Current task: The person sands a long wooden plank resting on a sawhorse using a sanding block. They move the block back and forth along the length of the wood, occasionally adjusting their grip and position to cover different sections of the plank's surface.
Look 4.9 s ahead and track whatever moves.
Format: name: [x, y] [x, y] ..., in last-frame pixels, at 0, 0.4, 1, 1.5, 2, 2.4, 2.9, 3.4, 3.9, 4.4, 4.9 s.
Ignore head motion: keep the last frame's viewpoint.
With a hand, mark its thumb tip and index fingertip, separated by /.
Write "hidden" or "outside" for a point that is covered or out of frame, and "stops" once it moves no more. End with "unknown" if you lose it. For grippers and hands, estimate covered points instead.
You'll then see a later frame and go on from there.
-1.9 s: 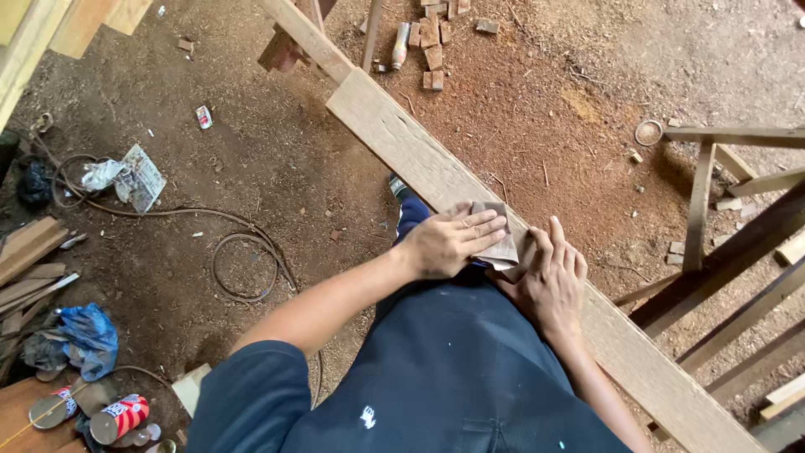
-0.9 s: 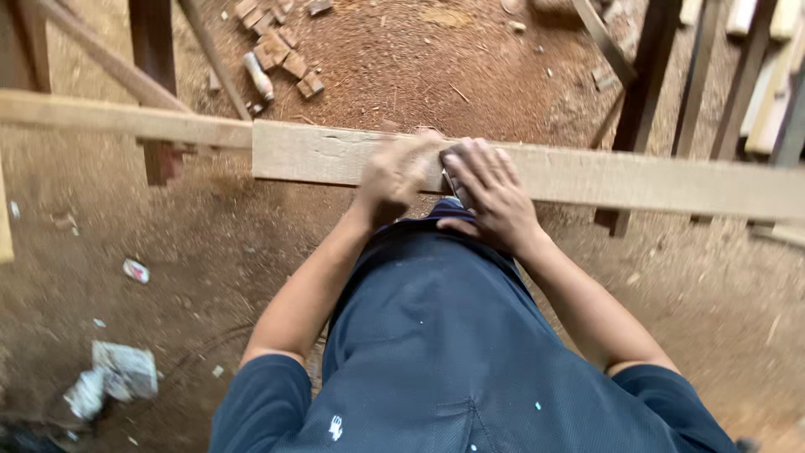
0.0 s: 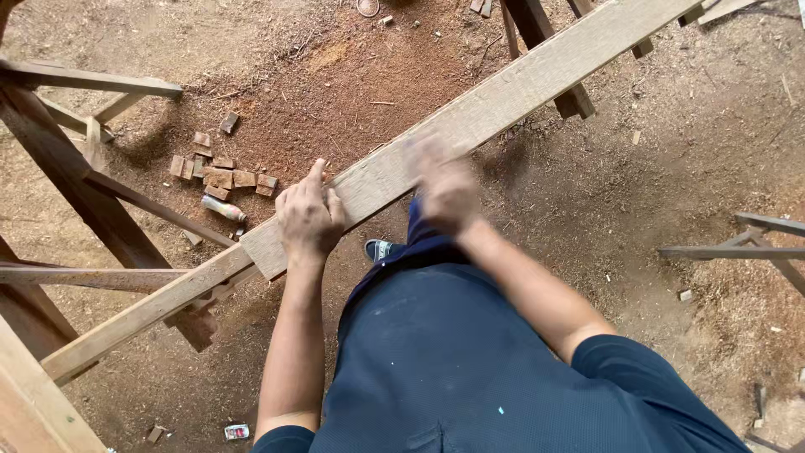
folded sandpaper sanding block: [423, 156] [532, 117] [405, 161] [418, 139] [407, 144] [373, 176] [400, 154] [438, 142] [474, 113] [519, 88] [553, 78]
left hand: [328, 186]/[317, 160] [355, 166]/[339, 148] [356, 162]/[344, 144] [338, 157]/[317, 132] [312, 145]/[270, 118] [354, 163]/[334, 135] [380, 208]/[365, 138] [388, 196]/[361, 134] [406, 183]/[377, 125] [374, 144]/[361, 137] [382, 143]/[362, 132]
right hand: [418, 168]/[413, 135] [525, 132]/[527, 100] [475, 109]/[464, 112] [446, 135]/[440, 130] [415, 152]/[401, 147] [397, 188]/[386, 175] [417, 170]/[402, 168] [464, 148]/[447, 150] [489, 123]/[472, 129] [523, 93]/[511, 97] [558, 82]/[536, 91]

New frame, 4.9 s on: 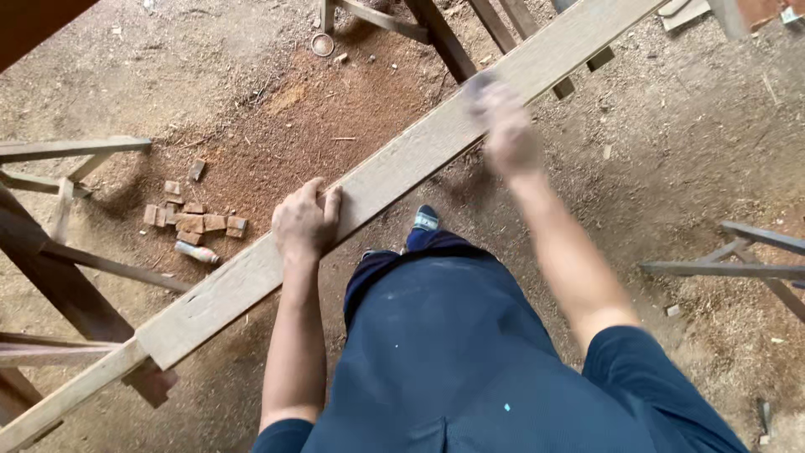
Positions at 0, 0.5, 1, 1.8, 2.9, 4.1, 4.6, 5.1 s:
folded sandpaper sanding block: [482, 96] [460, 118] [490, 92] [390, 138] [507, 46] [409, 147] [419, 151] [479, 99]
left hand: [336, 187]/[318, 178] [335, 174]/[329, 163] [346, 180]/[336, 166] [393, 204]/[348, 132] [390, 202]/[348, 147] [384, 159]/[349, 123] [390, 223]/[356, 150] [395, 218]/[359, 149]
right hand: [485, 100]/[471, 109] [472, 120]/[453, 120] [504, 98]/[494, 94] [413, 137]/[402, 141] [510, 58]/[504, 58] [423, 172]/[408, 137] [444, 150]/[428, 121] [496, 110]/[476, 79]

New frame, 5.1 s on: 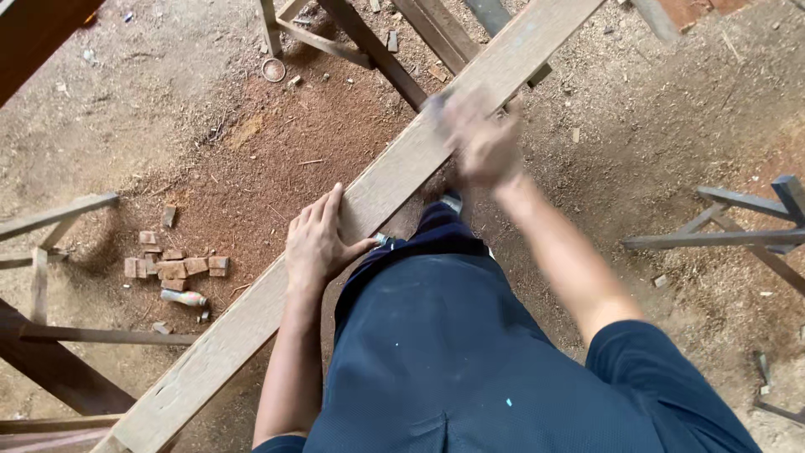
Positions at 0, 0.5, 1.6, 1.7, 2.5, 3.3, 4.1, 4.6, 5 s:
folded sandpaper sanding block: [444, 116] [476, 78] [489, 57] [461, 106] [485, 79] [528, 43] [539, 22] [538, 23] [499, 60]
left hand: [380, 245]/[332, 182] [408, 221]/[359, 159] [469, 141]/[427, 77] [470, 142]/[427, 77] [471, 142]/[427, 78] [473, 148]/[442, 75] [464, 140]/[441, 78] [461, 141]/[438, 80] [460, 142]/[435, 83]
right hand: [463, 125]/[438, 96] [473, 96]/[466, 70] [499, 74]/[479, 70] [487, 102]/[462, 101] [509, 72]/[491, 56] [530, 58]/[526, 34] [537, 39]/[534, 21] [531, 34]/[527, 15] [515, 67]/[514, 44]

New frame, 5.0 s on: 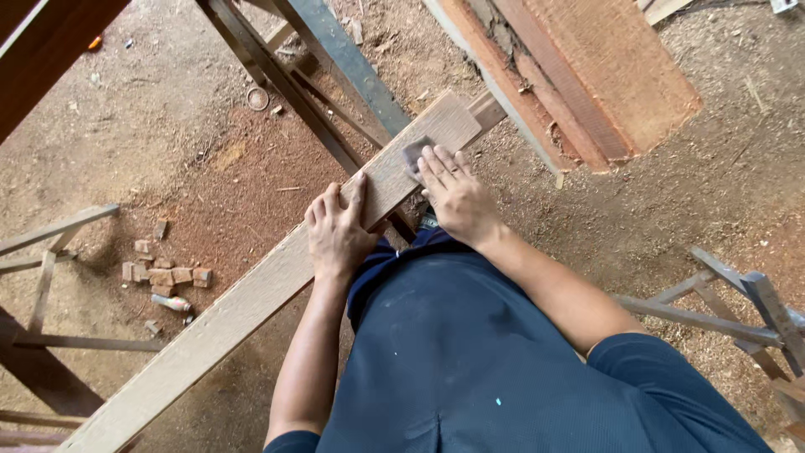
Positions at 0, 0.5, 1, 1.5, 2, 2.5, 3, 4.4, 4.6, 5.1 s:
folded sandpaper sanding block: [421, 159] [404, 139] [387, 169] [384, 186] [407, 167] [404, 170] [410, 173] [415, 125] [453, 121] [421, 159]
left hand: [388, 230]/[360, 177] [388, 228]/[357, 174] [389, 224]/[356, 171] [394, 225]/[357, 172] [394, 224]/[348, 170] [388, 228]/[349, 168] [395, 221]/[353, 166] [401, 218]/[357, 163] [397, 224]/[356, 163] [401, 224]/[356, 170]
right hand: [437, 167]/[438, 143] [431, 132]/[429, 112] [419, 160]/[409, 146] [414, 172]/[405, 159] [433, 159]/[435, 138] [439, 167]/[440, 132] [447, 165]/[444, 137] [425, 167]/[417, 145] [446, 155]/[443, 130] [454, 150]/[450, 120]

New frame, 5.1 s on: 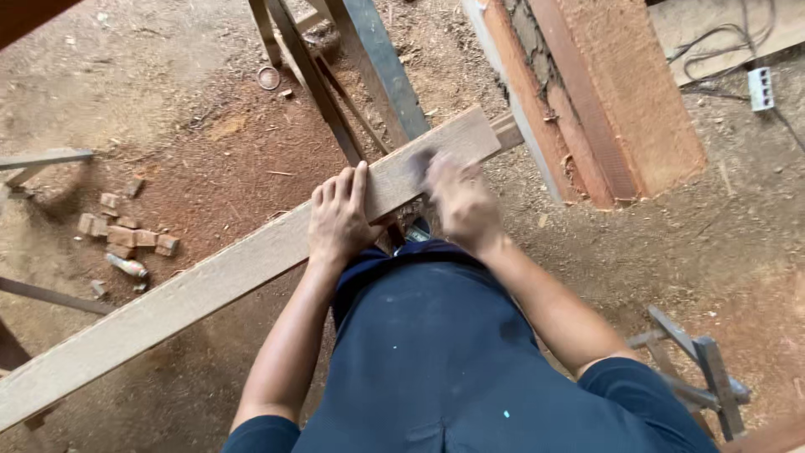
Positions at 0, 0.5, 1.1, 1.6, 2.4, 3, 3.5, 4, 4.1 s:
folded sandpaper sanding block: [426, 169] [419, 150] [457, 123] [430, 139] [284, 242] [308, 217] [281, 215] [296, 201] [314, 185]
left hand: [391, 228]/[357, 166] [386, 225]/[356, 161] [344, 263]/[268, 198] [285, 251]/[222, 218] [224, 246]/[211, 241] [222, 246]/[196, 230] [194, 258]/[179, 223] [171, 275]/[168, 226] [155, 283]/[157, 230]
right hand: [460, 166]/[462, 136] [431, 179]/[428, 155] [445, 148]/[445, 123] [413, 164]/[421, 138] [313, 249]/[302, 229] [318, 236]/[316, 207] [283, 228]/[295, 216] [295, 227]/[293, 200] [300, 216]/[308, 192]

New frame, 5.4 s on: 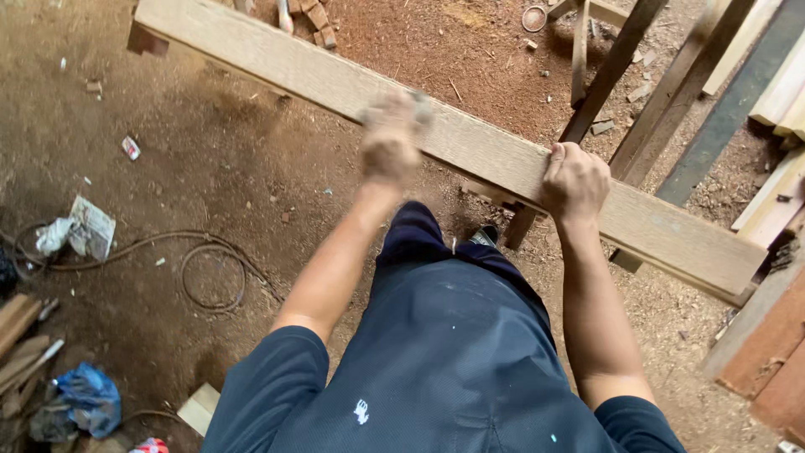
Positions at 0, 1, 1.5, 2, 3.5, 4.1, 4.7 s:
folded sandpaper sanding block: [405, 111] [524, 152] [490, 139] [475, 134] [273, 77] [322, 95] [325, 94]
left hand: [426, 118]/[422, 106] [509, 137]/[532, 131] [500, 137]/[513, 133] [463, 129]/[481, 127] [293, 87]/[291, 61] [320, 90]/[324, 69] [312, 86]/[320, 82]
right hand: [556, 145]/[555, 161] [523, 204]/[560, 123] [531, 203]/[553, 127] [529, 191]/[550, 131] [379, 158]/[383, 85] [388, 161]/[388, 92] [393, 163]/[391, 95]

